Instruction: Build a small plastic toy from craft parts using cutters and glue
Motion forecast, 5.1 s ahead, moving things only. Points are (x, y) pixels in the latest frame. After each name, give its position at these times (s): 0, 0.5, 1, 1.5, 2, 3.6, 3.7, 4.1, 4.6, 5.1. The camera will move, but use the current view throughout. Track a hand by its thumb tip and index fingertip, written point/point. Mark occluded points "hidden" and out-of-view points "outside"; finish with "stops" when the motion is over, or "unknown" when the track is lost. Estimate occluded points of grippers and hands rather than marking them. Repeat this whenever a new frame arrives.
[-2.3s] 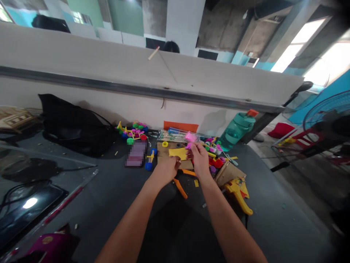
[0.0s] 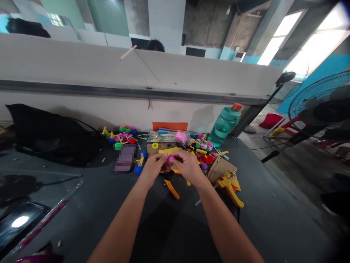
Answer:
small pink clay piece: (171, 159) (173, 165) (166, 156) (161, 149) (161, 151) (161, 148) stops
clear bag of teal clay: hidden hidden hidden hidden hidden hidden hidden hidden (189, 140) (178, 187)
left hand: (169, 155)/(170, 162) (175, 161)/(175, 171) (167, 158)/(171, 163) (158, 162)/(161, 155) (158, 161)/(159, 150) (160, 161)/(163, 153) (159, 161)/(162, 153) (160, 161)/(162, 153) (161, 161)/(165, 154) (179, 185)/(180, 187)
right hand: (172, 160)/(169, 159) (174, 165)/(167, 166) (169, 160)/(163, 155) (159, 150)/(163, 149) (163, 150)/(161, 150) (190, 136)/(191, 134) (188, 136)/(190, 133) (188, 135)/(189, 134) (196, 133)/(196, 135) (185, 186)/(183, 186)

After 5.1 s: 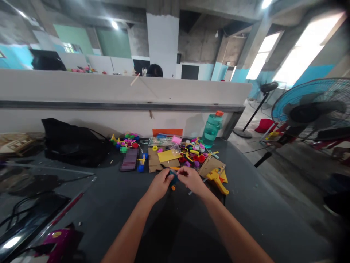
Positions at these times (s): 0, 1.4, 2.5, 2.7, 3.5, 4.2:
clear bag of teal clay: (173, 176) (170, 168) (182, 161) (180, 161) (178, 161) (177, 163)
left hand: (173, 174)/(174, 177) (170, 171)/(170, 173) (180, 163)/(180, 165) (183, 170)/(181, 151) (177, 166)/(182, 158) (177, 167)/(181, 163)
right hand: (178, 175)/(177, 175) (175, 172)/(174, 174) (187, 161)/(187, 162) (187, 160)/(187, 162) (183, 162)/(181, 158) (182, 165)/(180, 164)

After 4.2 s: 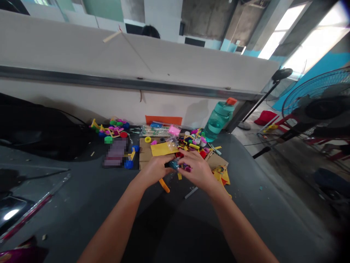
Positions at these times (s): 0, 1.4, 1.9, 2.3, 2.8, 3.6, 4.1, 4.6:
small teal clay piece: hidden hidden hidden hidden hidden (185, 167) (187, 158) (193, 161)
right hand: (180, 168)/(177, 166) (182, 167)/(179, 163) (183, 168)/(180, 167) (182, 161)/(179, 164) (181, 170)/(176, 163) (182, 169)/(179, 168) (191, 157)/(187, 158) (186, 160)/(188, 161)

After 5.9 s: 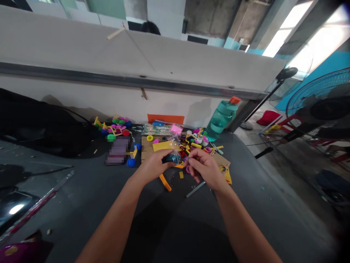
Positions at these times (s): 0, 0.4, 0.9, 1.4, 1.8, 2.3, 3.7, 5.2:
small teal clay piece: hidden hidden hidden (198, 162) (191, 164) hidden (193, 166) (199, 167)
left hand: (175, 163)/(176, 151) (174, 162)/(175, 148) (175, 165)/(179, 152) (177, 165)/(176, 155) (175, 164)/(173, 159) (177, 164)/(174, 158) (177, 162)/(177, 158) (178, 166)/(181, 162)
right hand: (189, 159)/(190, 160) (188, 172)/(178, 156) (189, 169)/(179, 156) (194, 157)/(193, 164) (188, 163)/(189, 163) (185, 159)/(187, 163) (183, 166)/(179, 156) (188, 163)/(181, 161)

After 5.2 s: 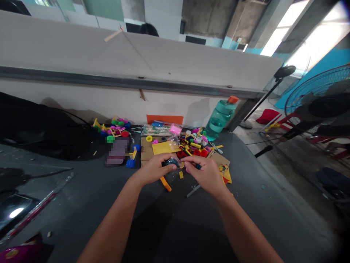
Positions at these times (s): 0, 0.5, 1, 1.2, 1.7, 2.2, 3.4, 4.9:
clear bag of teal clay: (171, 162) (173, 160) (172, 168) (173, 169) (173, 168) (174, 168) (175, 168) (166, 133)
left hand: (177, 166)/(180, 162) (177, 162)/(179, 159) (177, 162)/(179, 163) (176, 161)/(178, 159) (175, 158)/(175, 160) (176, 160)/(176, 162) (177, 159)/(178, 162) (158, 132)/(160, 126)
right hand: (187, 163)/(181, 161) (183, 164)/(180, 163) (185, 166)/(182, 168) (185, 165)/(182, 167) (182, 166)/(181, 165) (183, 165)/(181, 163) (186, 164)/(182, 164) (171, 131)/(172, 131)

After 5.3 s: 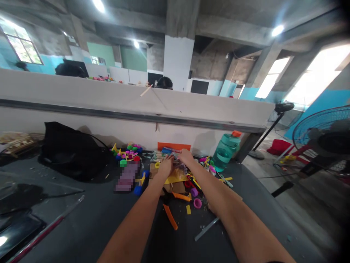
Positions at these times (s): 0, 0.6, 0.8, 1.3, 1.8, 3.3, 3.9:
left hand: (172, 164)/(176, 158) (175, 202)/(178, 199) (174, 209)/(176, 209) (177, 209)/(178, 215) (180, 210)/(180, 218) (179, 210)/(181, 225) (181, 216)/(181, 232)
right hand: (177, 154)/(178, 152) (186, 202)/(181, 201) (181, 210)/(177, 203) (179, 215)/(177, 205) (182, 216)/(177, 203) (182, 222)/(177, 210) (181, 223)/(176, 209)

